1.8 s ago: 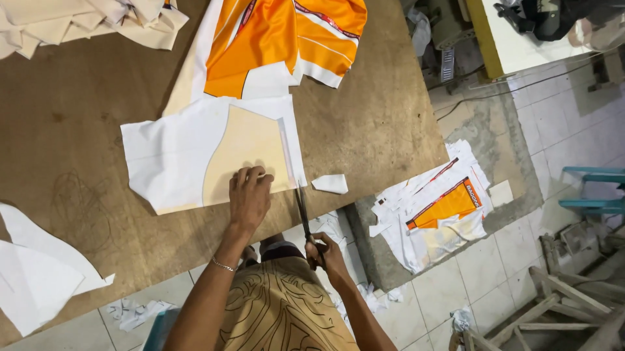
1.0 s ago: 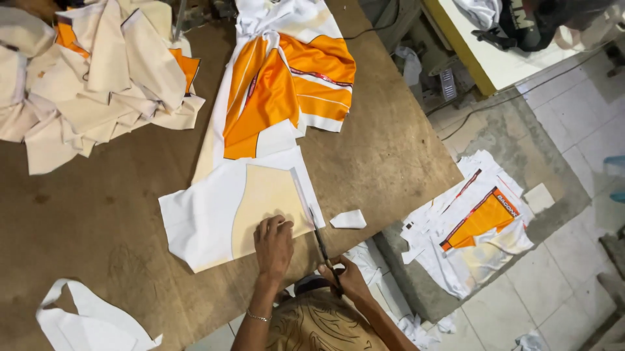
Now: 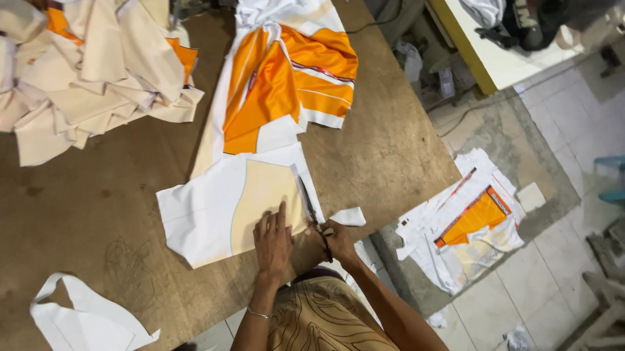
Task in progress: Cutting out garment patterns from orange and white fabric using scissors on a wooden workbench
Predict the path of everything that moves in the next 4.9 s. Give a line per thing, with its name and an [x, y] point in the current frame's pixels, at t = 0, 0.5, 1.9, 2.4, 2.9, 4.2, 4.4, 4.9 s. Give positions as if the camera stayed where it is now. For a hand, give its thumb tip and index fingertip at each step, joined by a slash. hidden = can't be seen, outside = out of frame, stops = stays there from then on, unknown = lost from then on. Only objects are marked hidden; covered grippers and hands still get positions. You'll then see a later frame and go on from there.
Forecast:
black-handled scissors: [316, 220] [309, 204] [323, 167] [309, 167] [307, 166] [323, 238] [285, 286] [240, 294]
orange and white printed fabric sheet: [246, 151] [247, 154] [241, 148] [240, 149] [237, 149] [242, 150] [232, 153] [224, 154]
left hand: [290, 226]/[283, 202] [289, 233]/[292, 211] [319, 219]/[306, 202] [317, 219]/[304, 204] [316, 220]/[304, 203] [246, 223]/[250, 212] [205, 245]/[210, 236] [206, 259]/[208, 248]
right hand: [308, 233]/[316, 231] [298, 214]/[311, 214] [334, 180]/[337, 173] [315, 180]/[322, 173] [313, 183]/[319, 174] [333, 243]/[328, 243] [288, 307]/[293, 300] [225, 320]/[244, 314]

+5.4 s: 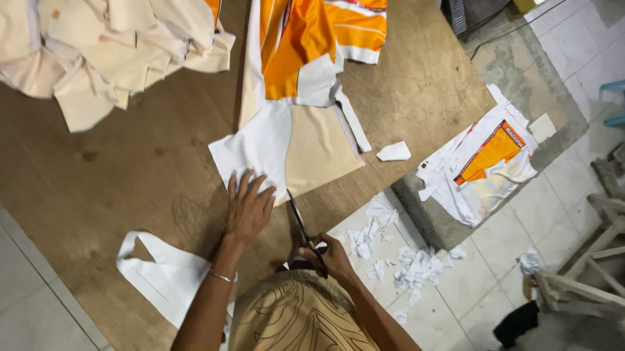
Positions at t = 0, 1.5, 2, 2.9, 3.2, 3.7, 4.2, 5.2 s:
black-handled scissors: [305, 232] [285, 181] [293, 161] [295, 147] [337, 151] [413, 124] [423, 105] [406, 130]
orange and white printed fabric sheet: [278, 93] [280, 91] [280, 92] [277, 87] [290, 79] stops
beige cut fabric panel: [320, 148] [320, 148] [320, 148] [320, 148] [316, 148] [286, 117] [118, 28] hidden
white fabric scrap with loop: [166, 278] [166, 278] [166, 278] [166, 278] [166, 278] [166, 278] [219, 297] hidden
left hand: [274, 197]/[274, 188] [270, 198]/[263, 173] [273, 197]/[264, 171] [272, 198]/[268, 172] [303, 202]/[300, 176] [259, 126]/[250, 126] [258, 278]/[248, 278] [291, 123]/[279, 109]
right hand: [297, 250]/[310, 248] [270, 187]/[276, 200] [280, 164]/[285, 185] [286, 152]/[301, 165] [324, 165]/[342, 163] [413, 141]/[421, 127] [422, 122]/[425, 113] [411, 145]/[404, 134]

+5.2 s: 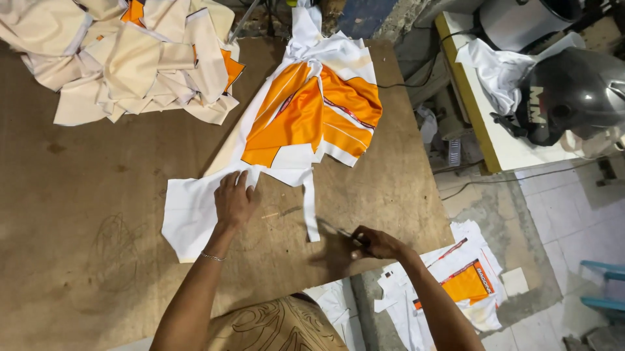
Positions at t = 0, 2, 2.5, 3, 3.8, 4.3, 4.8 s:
black-handled scissors: [350, 236] [393, 192] stops
orange and white printed fabric sheet: [262, 156] [246, 190] [211, 79] [173, 167] [209, 178] [220, 239] [217, 233]
right hand: [353, 251]/[353, 238] [308, 261]/[306, 261] outside [330, 179]/[328, 182] [295, 231]/[293, 227] [305, 268]/[313, 280] [267, 220]/[268, 203]

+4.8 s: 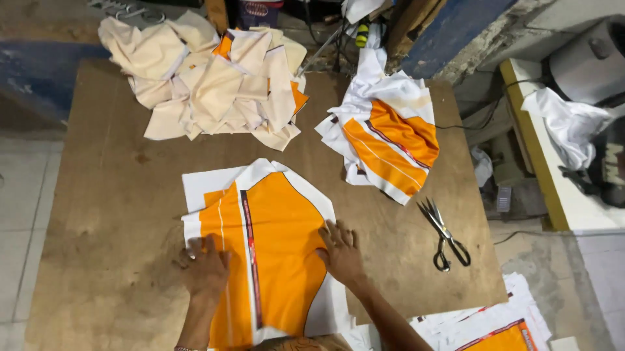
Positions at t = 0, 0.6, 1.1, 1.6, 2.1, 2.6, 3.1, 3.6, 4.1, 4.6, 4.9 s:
orange and white printed fabric sheet: [269, 253] [265, 245] [273, 202] [267, 212] [273, 253] [263, 228] [261, 221] [265, 211] [264, 193] [263, 191] [263, 187]
left hand: [229, 251]/[207, 237] [256, 226]/[240, 193] [257, 168]/[235, 137] [243, 346]/[239, 322] [200, 322]/[205, 313] [193, 242]/[164, 229] [182, 226]/[170, 208] [196, 159]/[193, 156] [209, 121]/[209, 119] [213, 113]/[209, 102] [262, 189]/[253, 170]
right hand: [315, 247]/[319, 230] [306, 189]/[309, 186] [321, 150]/[326, 136] [341, 268]/[338, 257] [350, 302]/[348, 295] [328, 218]/[328, 215] [330, 217]/[331, 216] [333, 189]/[336, 188] [331, 157]/[334, 154] [328, 149]/[332, 148] [318, 202]/[319, 191]

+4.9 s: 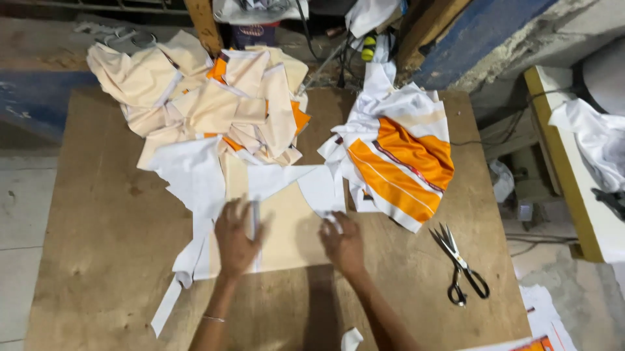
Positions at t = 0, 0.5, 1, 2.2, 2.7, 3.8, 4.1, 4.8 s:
black-handled scissors: [460, 262] [460, 262] [458, 265] outside [257, 341] [247, 297] [249, 279] [244, 247]
orange and white printed fabric sheet: [262, 219] [264, 242] [265, 247] [254, 241] [254, 239] [256, 234] [256, 231] [253, 240]
left hand: [262, 219]/[252, 198] [289, 270]/[277, 240] outside/[384, 332] [232, 297]/[234, 287] [231, 300]/[233, 288] [237, 307]/[237, 286] [237, 310]/[238, 284] [233, 321]/[235, 301]
right hand: [322, 228]/[324, 216] [332, 270]/[341, 250] [450, 282]/[456, 264] outside [249, 345]/[260, 344] [237, 298]/[249, 300] [238, 282]/[255, 284] [234, 244]/[245, 262]

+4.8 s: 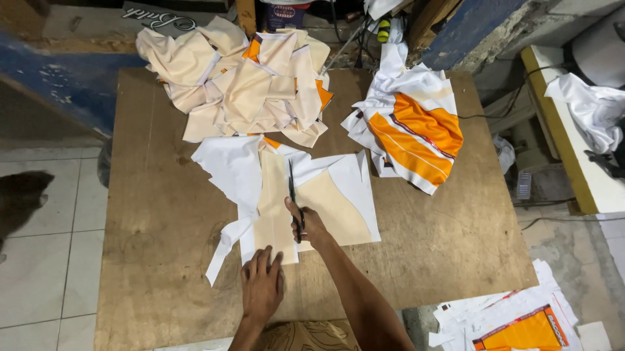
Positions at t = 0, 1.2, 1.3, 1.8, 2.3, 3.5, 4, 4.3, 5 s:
black-handled scissors: [294, 200] [347, 256] [364, 260] [417, 247] [429, 231] [387, 279] [384, 267] [385, 263] [370, 239]
orange and white printed fabric sheet: [293, 203] [332, 203] [332, 203] [332, 203] [332, 208] [326, 222] stops
white fabric piece with orange stripe: [249, 190] [254, 201] [260, 227] [383, 67] stops
left hand: [281, 271]/[281, 255] [255, 217]/[260, 189] [246, 231]/[257, 221] [360, 146]/[345, 116] [347, 236]/[340, 210] [356, 248]/[343, 221] [362, 256]/[336, 222] [363, 260]/[336, 224] [366, 262]/[331, 225]
right hand: [284, 199]/[291, 217] [340, 267]/[347, 273] [355, 271]/[363, 278] [410, 253]/[413, 259] [425, 244]/[437, 239] [389, 301]/[389, 298] [383, 293]/[394, 284] [387, 290]/[397, 276] [376, 264]/[384, 252]

